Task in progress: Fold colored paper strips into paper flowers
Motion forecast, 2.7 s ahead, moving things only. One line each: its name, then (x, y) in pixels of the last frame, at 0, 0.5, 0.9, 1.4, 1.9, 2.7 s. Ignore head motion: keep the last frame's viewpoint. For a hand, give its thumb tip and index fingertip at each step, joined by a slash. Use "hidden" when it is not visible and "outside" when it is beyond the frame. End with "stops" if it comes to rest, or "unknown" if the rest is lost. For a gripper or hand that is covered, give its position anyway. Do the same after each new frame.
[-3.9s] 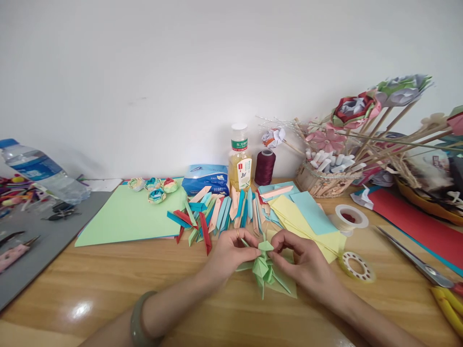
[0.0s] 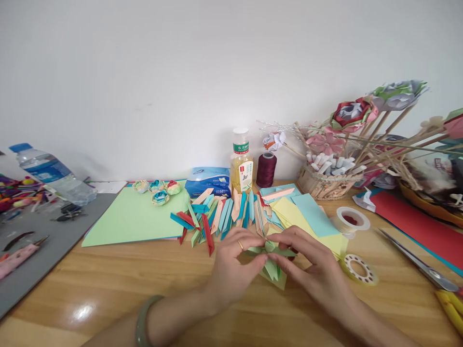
left hand: (266, 254)/(269, 247) (265, 253)/(268, 250) (266, 254)/(268, 250) (265, 254)/(267, 251) (262, 255)/(261, 245) (262, 257)/(265, 258)
right hand: (273, 252)/(266, 238) (279, 255)/(270, 242) (278, 253)/(272, 249) (277, 254)/(273, 251) (279, 252)/(272, 253) (285, 258)/(275, 257)

